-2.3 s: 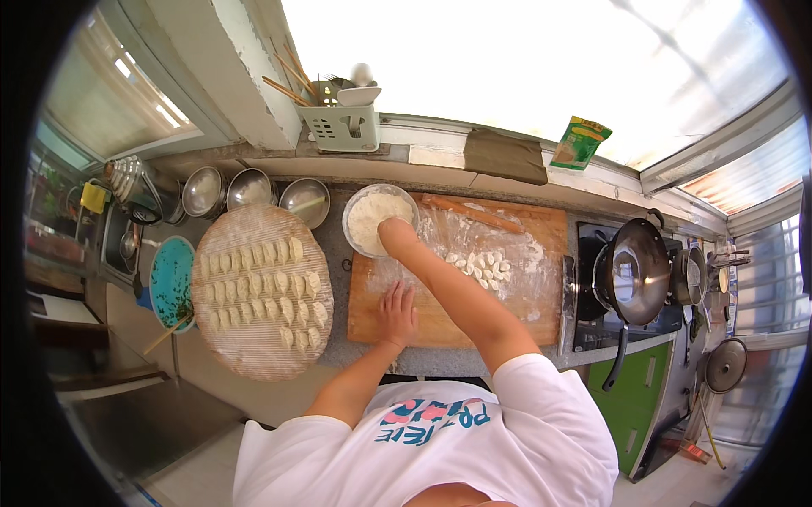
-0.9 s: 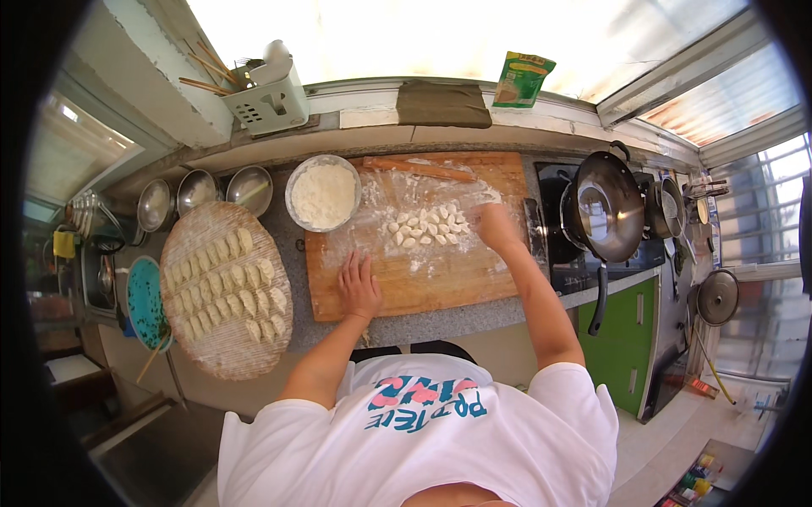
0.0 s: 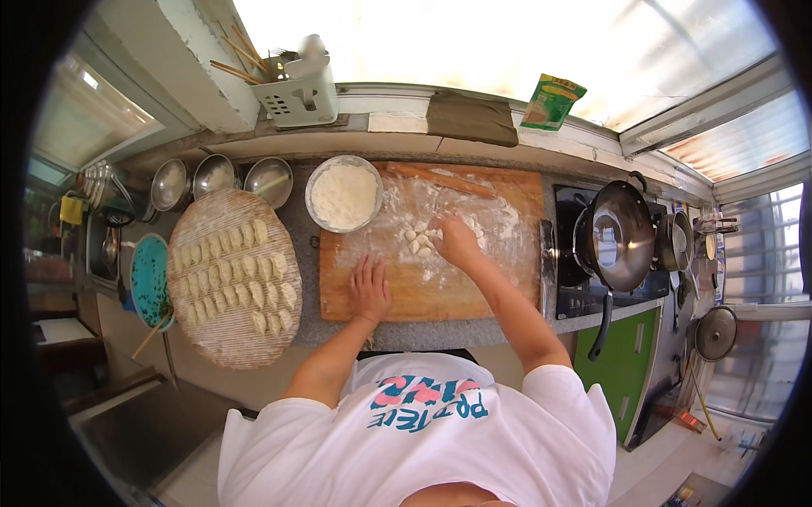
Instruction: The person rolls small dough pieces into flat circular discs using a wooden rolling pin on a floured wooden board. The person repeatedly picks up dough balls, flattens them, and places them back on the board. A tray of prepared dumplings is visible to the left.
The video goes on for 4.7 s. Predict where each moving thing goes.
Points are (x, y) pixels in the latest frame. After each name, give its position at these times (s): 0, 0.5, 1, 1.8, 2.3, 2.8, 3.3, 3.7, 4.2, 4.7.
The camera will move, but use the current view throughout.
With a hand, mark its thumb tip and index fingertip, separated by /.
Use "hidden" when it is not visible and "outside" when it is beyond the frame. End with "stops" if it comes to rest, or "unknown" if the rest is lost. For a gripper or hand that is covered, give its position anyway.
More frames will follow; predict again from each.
batch of small dough pieces: (434, 236) (461, 238) (461, 238) (457, 233) (447, 231) (448, 233) (437, 237) (448, 235) (448, 224) (444, 231)
left hand: (386, 283)/(381, 260) (386, 287)/(382, 263) (386, 285)/(383, 261) (429, 252)/(430, 228) (436, 252)/(437, 224) unknown
right hand: (432, 238)/(433, 230) (389, 247)/(392, 213) (389, 245)/(396, 209) (432, 250)/(436, 222) (440, 245)/(449, 221) (446, 249)/(456, 225) (454, 258)/(466, 235) (446, 243)/(460, 215) (443, 239)/(453, 216) (452, 243)/(457, 235)

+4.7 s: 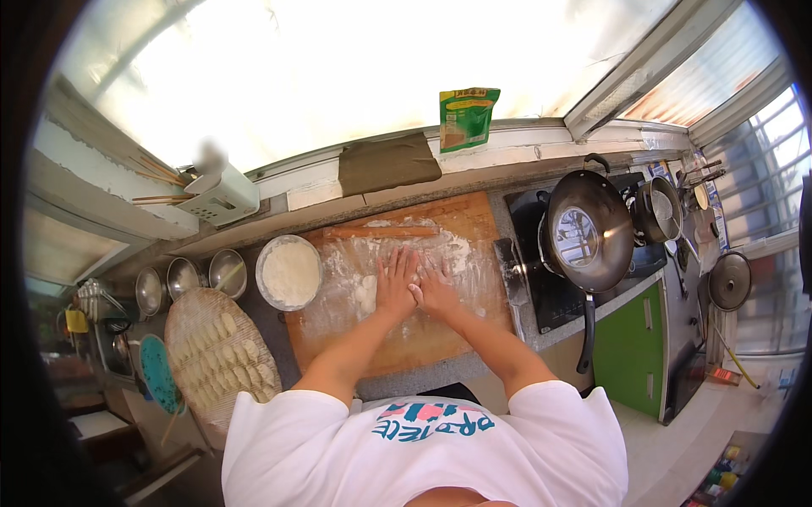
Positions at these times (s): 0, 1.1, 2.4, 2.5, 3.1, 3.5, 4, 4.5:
batch of small dough pieces: (400, 278) (389, 284) (401, 281) (400, 280) (405, 285) (398, 312) (385, 314) (370, 307)
left hand: (414, 282)/(411, 253) (380, 294)/(370, 265) (408, 286)/(399, 255) (407, 286)/(399, 256) (379, 280)/(373, 270) (373, 303)/(367, 293) (397, 345)/(383, 317) (372, 320)/(361, 293)
right hand: (410, 287)/(416, 275) (381, 292)/(377, 263) (407, 290)/(406, 256) (406, 290)/(405, 257) (420, 259)/(425, 248) (400, 271)/(407, 266) (427, 287)/(432, 276) (421, 267)/(419, 250)

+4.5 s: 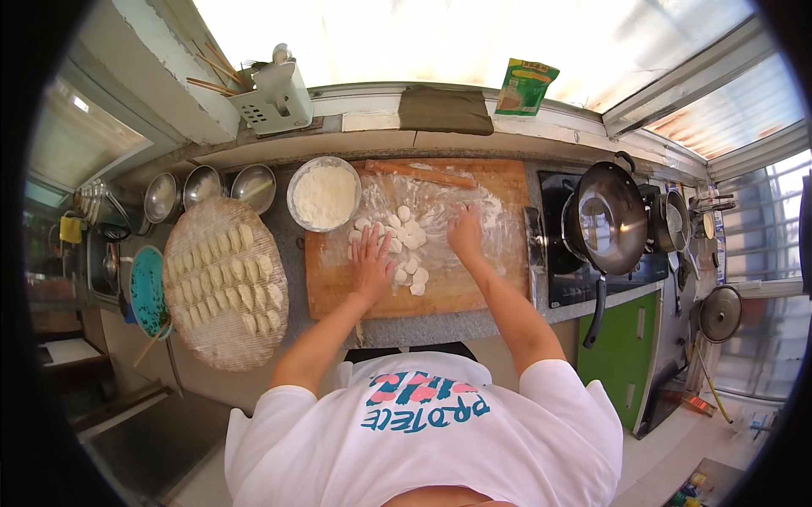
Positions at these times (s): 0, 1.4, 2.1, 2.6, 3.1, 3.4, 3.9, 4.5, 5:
wooden rolling pin: (421, 174) (382, 279) (389, 274) (389, 273) (390, 272) (391, 274) stops
batch of small dough pieces: (397, 247) (384, 238) stops
left hand: (393, 263)/(390, 233) (365, 302)/(355, 295) (362, 291)/(359, 285) (363, 290)/(359, 284) (364, 289)/(360, 283) (365, 289)/(359, 283) (367, 291)/(361, 284) stops
right hand: (452, 221)/(453, 204) (403, 294)/(407, 260) (461, 222)/(477, 195) (470, 247)/(485, 223) (450, 254)/(456, 225) (471, 194)/(482, 169) (436, 222)/(433, 193) (421, 198)/(416, 168) (401, 218)/(386, 191)

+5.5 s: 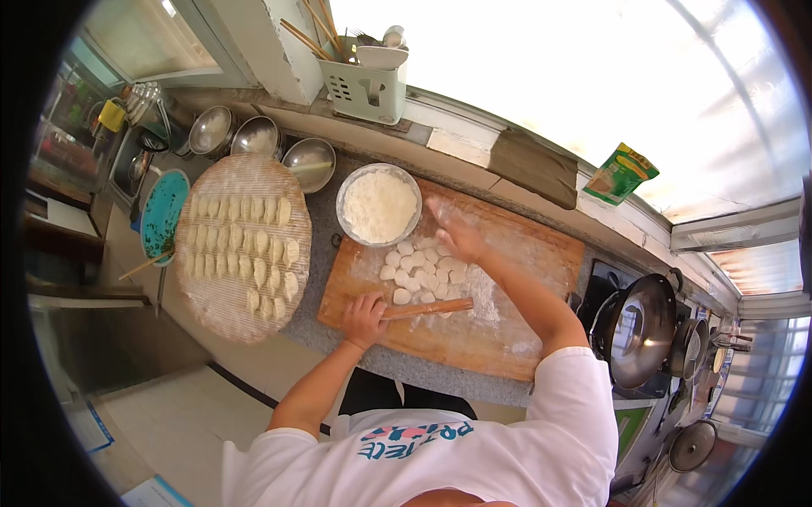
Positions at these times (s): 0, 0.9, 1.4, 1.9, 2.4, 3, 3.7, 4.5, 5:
wooden rolling pin: (419, 309) (415, 308) (416, 305) (418, 303) (415, 303) (417, 301) (424, 355) (425, 345) (440, 350)
round dough disc: hidden (444, 316) (444, 316) (444, 316) (444, 316) (444, 316) (477, 320) (468, 325) (463, 328)
left hand: (386, 313)/(383, 307) (384, 310)/(381, 302) (382, 310)/(380, 302) (383, 308)/(382, 301) (380, 310)/(378, 302) (384, 307)/(382, 298) (392, 340)/(398, 333) (389, 344)/(393, 335) (412, 353)/(419, 341)
right hand: (434, 235)/(431, 201) (496, 257)/(501, 233) (517, 283)/(504, 269) (519, 292)/(525, 267) (502, 290)/(512, 268) (458, 317)/(469, 299) (472, 322)/(481, 312) (479, 293)/(496, 276) (467, 325)/(468, 319)

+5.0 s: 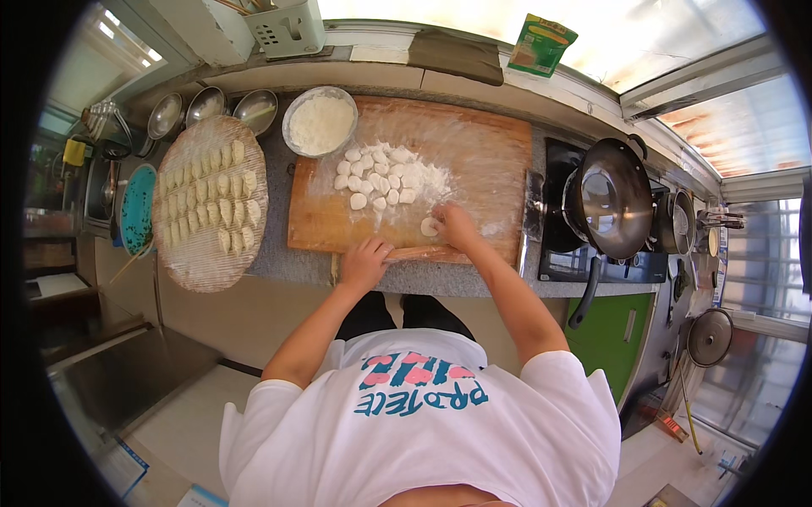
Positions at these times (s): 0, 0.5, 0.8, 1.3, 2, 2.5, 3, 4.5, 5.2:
wooden rolling pin: (412, 252) (415, 213) (418, 224) (420, 233) (428, 242) (424, 235) (422, 212) (426, 229) (423, 243)
left hand: (386, 263)/(389, 248) (400, 204)/(379, 174) (403, 222)/(381, 191) (400, 247)/(395, 232) (429, 260)/(410, 223) (408, 248)/(402, 232) (405, 191)/(380, 165) (410, 231)/(388, 203) (409, 254)/(401, 236)
right hand: (434, 222)/(434, 217) (433, 180)/(442, 153) (438, 203)/(450, 174) (432, 234)/(432, 212) (451, 229)/(462, 199) (430, 236)/(431, 212) (438, 188)/(449, 159) (440, 221)/(453, 193) (440, 238)/(445, 212)

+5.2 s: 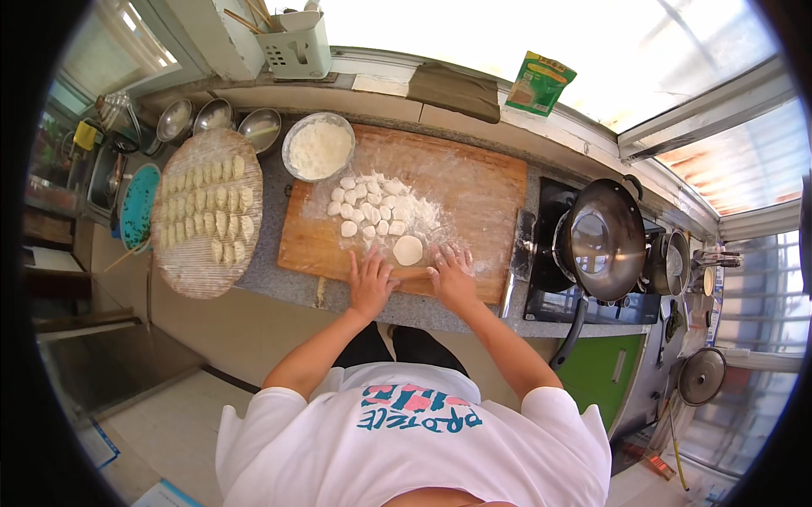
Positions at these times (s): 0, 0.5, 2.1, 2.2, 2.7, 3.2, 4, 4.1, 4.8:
wooden rolling pin: (411, 275) (411, 265) (415, 252) (416, 260) (414, 271) stops
left hand: (396, 284)/(389, 266) (400, 268)/(387, 245) (406, 243)/(388, 222) (407, 254)/(391, 233) (403, 278)/(394, 258) (402, 276)/(394, 257) (404, 274)/(394, 253) (401, 281)/(395, 263) (407, 258)/(397, 242)
right hand: (428, 271)/(435, 246) (426, 264)/(440, 237) (427, 239)/(444, 211) (428, 249)/(445, 221) (428, 271)/(438, 244) (417, 270)/(428, 241) (421, 267)/(435, 240) (414, 273)/(423, 246) (426, 280)/(429, 262)

